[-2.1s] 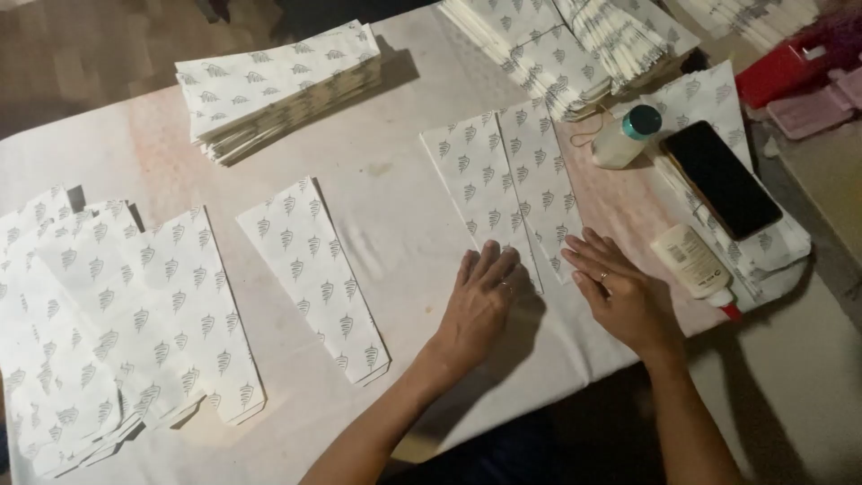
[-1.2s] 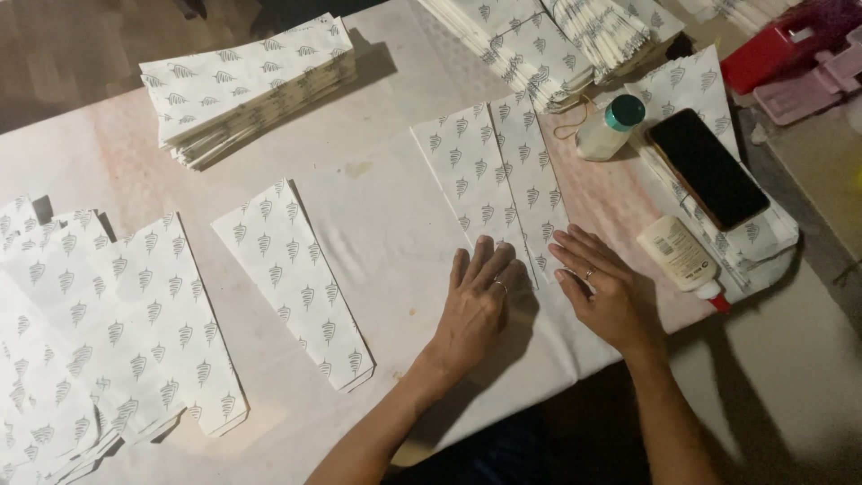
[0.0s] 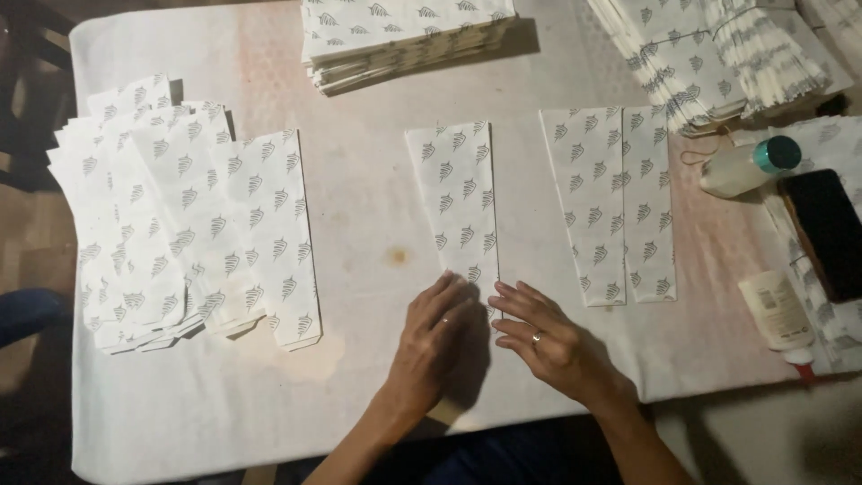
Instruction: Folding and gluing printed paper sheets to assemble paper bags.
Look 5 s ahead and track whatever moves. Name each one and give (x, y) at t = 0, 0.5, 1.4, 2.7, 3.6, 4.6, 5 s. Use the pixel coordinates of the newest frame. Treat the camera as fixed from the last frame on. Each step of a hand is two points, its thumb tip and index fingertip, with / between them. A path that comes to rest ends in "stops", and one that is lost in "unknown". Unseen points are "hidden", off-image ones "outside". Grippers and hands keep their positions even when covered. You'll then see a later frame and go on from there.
white leaf-print paper bag: (461, 216) (460, 215) (458, 220) (499, 210) (536, 200) (538, 211) (538, 211)
white leaf-print paper bag: (273, 233) (273, 233) (273, 233) (273, 233) (273, 233) (339, 219) (439, 220)
left hand: (472, 325)/(474, 304) (470, 337)/(473, 320) (468, 324)/(467, 315) (493, 309)/(507, 292) (520, 301)/(551, 276) (352, 315)/(349, 263) (458, 287)/(448, 263)
right hand: (497, 340)/(492, 317) (490, 332)/(488, 317) (491, 322)/(492, 315) (594, 307)/(599, 283) (594, 305)/(600, 279) (603, 305)/(613, 284) (489, 328)/(484, 306)

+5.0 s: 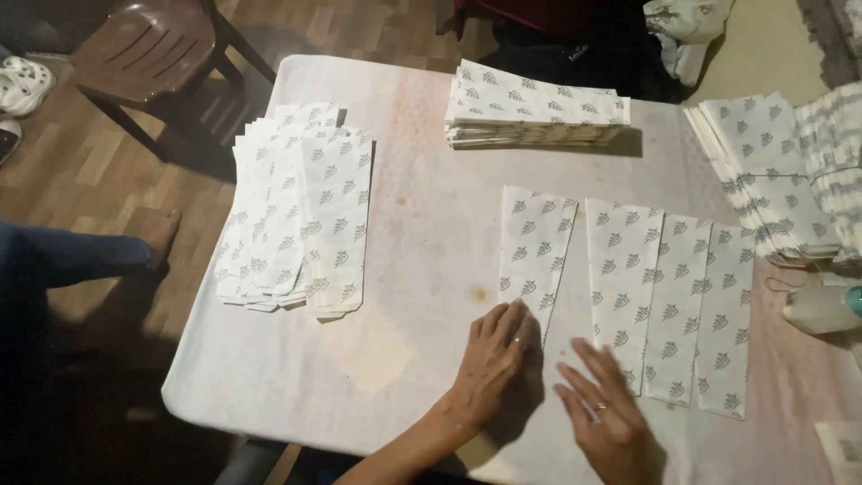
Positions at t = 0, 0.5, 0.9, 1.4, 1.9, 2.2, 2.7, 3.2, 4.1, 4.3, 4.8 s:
white leaf-print paper bag: (532, 276) (530, 280) (533, 273) (533, 274) (535, 272) (533, 273) (532, 273) (537, 275) (563, 273) (587, 276) (588, 278)
left hand: (532, 341)/(530, 316) (488, 377)/(512, 358) (500, 377)/(515, 364) (503, 372)/(515, 365) (500, 379)/(513, 365) (506, 377)/(513, 375) (513, 371)/(514, 366) (504, 369)/(516, 362) (524, 390)/(570, 348) (534, 368)/(584, 351) (548, 371)/(590, 351)
right hand: (555, 387)/(558, 364) (520, 385)/(520, 364) (522, 384)/(524, 371) (525, 376)/(529, 373) (524, 381)/(529, 375) (531, 379)/(530, 373) (530, 375)/(538, 381) (529, 376)/(532, 366) (615, 387)/(627, 361) stops

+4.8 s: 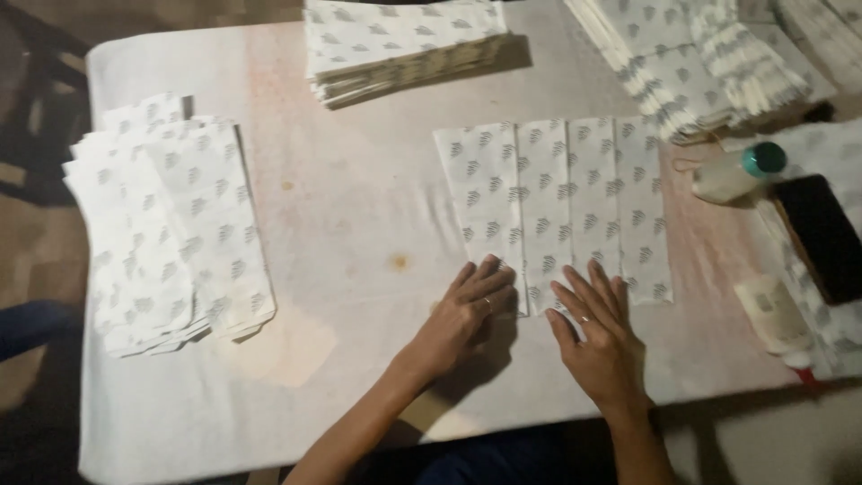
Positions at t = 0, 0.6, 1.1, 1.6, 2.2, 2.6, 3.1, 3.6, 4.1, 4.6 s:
white leaf-print paper bag: (215, 225) (242, 223) (443, 208) (441, 214) (438, 220) (437, 220) (434, 223) stops
white leaf-print paper bag: hidden hidden (329, 268) (328, 267) (337, 239) stops
left hand: (483, 316)/(515, 285) (276, 325)/(278, 265) (449, 298)/(458, 258) (412, 310)/(401, 276) (330, 304)/(361, 248) (442, 327)/(456, 309) (439, 332)/(454, 314) (441, 331)/(452, 315) (447, 321)/(453, 313) (448, 314)/(455, 313)
right hand: (550, 309)/(553, 285) (502, 322)/(497, 294) (497, 321)/(491, 295) (463, 325)/(449, 293) (463, 338)/(451, 308) (475, 331)/(470, 304) (473, 331)/(469, 316) (472, 332)/(469, 314) (463, 323)/(469, 319) (468, 320)/(473, 319)

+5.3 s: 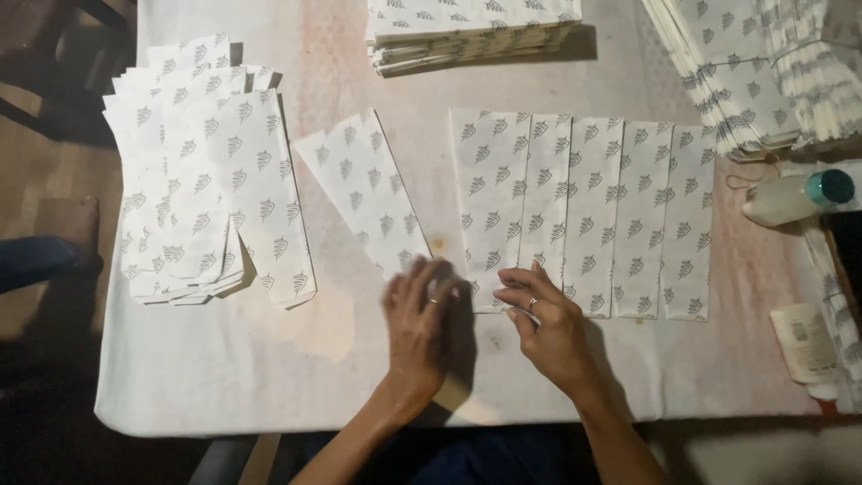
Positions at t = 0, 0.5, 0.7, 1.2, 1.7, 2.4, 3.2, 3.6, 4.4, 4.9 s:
white leaf-print paper bag: (372, 202) (401, 196) (410, 197) (416, 198) (417, 198) (449, 208) (443, 206) stops
left hand: (455, 302)/(457, 281) (460, 307)/(451, 265) (440, 310)/(458, 271) (465, 297)/(450, 270) (445, 286)/(442, 259) (440, 311)/(453, 283) (436, 298)/(442, 268) (439, 300)/(442, 270) (443, 324)/(437, 307) (439, 311)/(437, 304)
right hand: (511, 313)/(497, 299) (485, 310)/(485, 281) (483, 312)/(485, 282) (484, 312)/(484, 282) (483, 311)/(485, 281) (483, 312)/(484, 283) (484, 307)/(483, 280) (462, 321)/(463, 291) (455, 313)/(457, 308) (452, 313)/(455, 305)

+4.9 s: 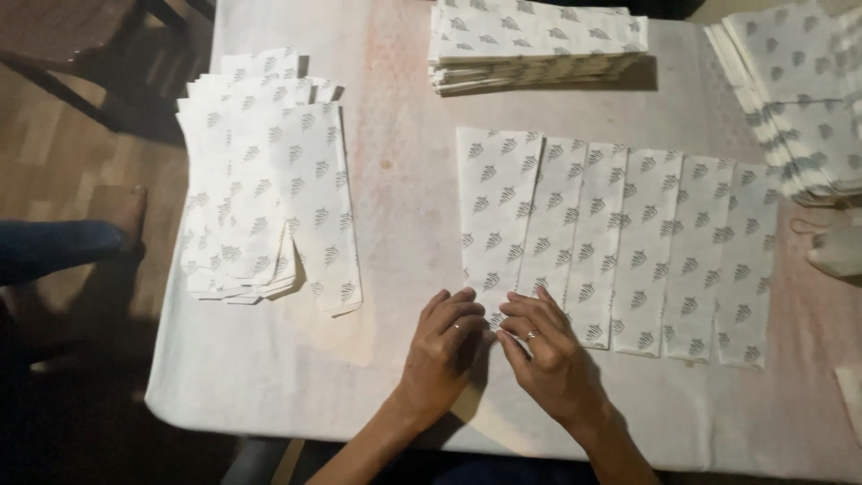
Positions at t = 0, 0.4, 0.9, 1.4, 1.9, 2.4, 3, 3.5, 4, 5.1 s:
white leaf-print paper bag: (319, 206) (319, 206) (395, 210) (441, 220) (442, 223) (436, 228) (426, 233) (414, 242) stops
white leaf-print paper bag: hidden hidden hidden hidden hidden hidden hidden hidden (266, 177) (324, 181)
left hand: (486, 331)/(486, 324) (473, 326)/(478, 312) (392, 308)/(411, 255) (449, 305)/(444, 286) (430, 333)/(437, 313) (435, 340)/(436, 323) (432, 329)/(435, 314) (408, 304)/(401, 309) (261, 243)/(254, 238) (260, 225)/(255, 233)
right hand: (499, 333)/(502, 327) (502, 332)/(497, 317) (502, 336)/(494, 317) (503, 335)/(495, 317) (451, 345)/(450, 318) (446, 341)/(445, 326) (446, 330)/(448, 331) (446, 326)/(445, 321) stops

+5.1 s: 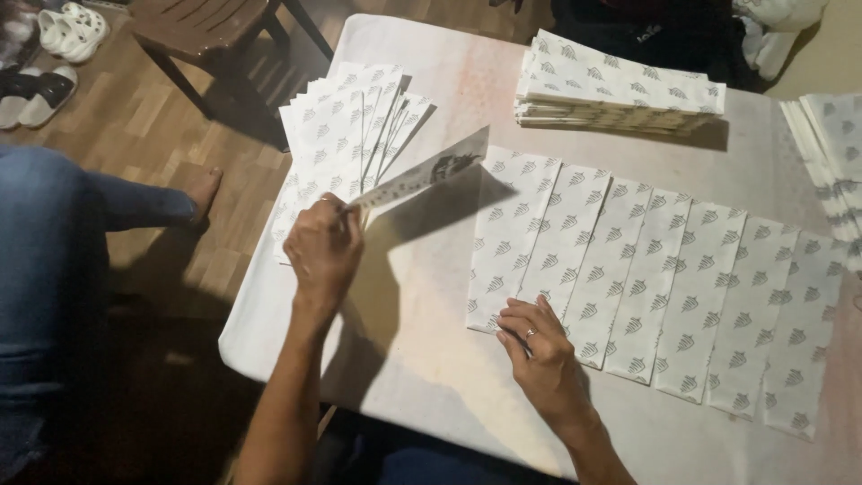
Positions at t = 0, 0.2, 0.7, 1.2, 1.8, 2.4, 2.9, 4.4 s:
white leaf-print paper bag: (411, 181) (464, 203) (488, 223) (463, 217) (466, 221) (468, 217) (468, 221) (468, 230)
left hand: (349, 209)/(343, 215) (407, 254)/(410, 245) (447, 284)/(452, 266) (467, 277)/(460, 256) (434, 321)/(443, 305) (440, 310)/(441, 304) (430, 310)/(442, 303) (417, 271)/(417, 240)
right hand: (502, 333)/(499, 324) (503, 332)/(499, 323) (502, 334)/(498, 321) (500, 332)/(492, 314) (449, 328)/(455, 316) (451, 318)/(457, 319) (455, 319)/(455, 314) (459, 320)/(449, 308)

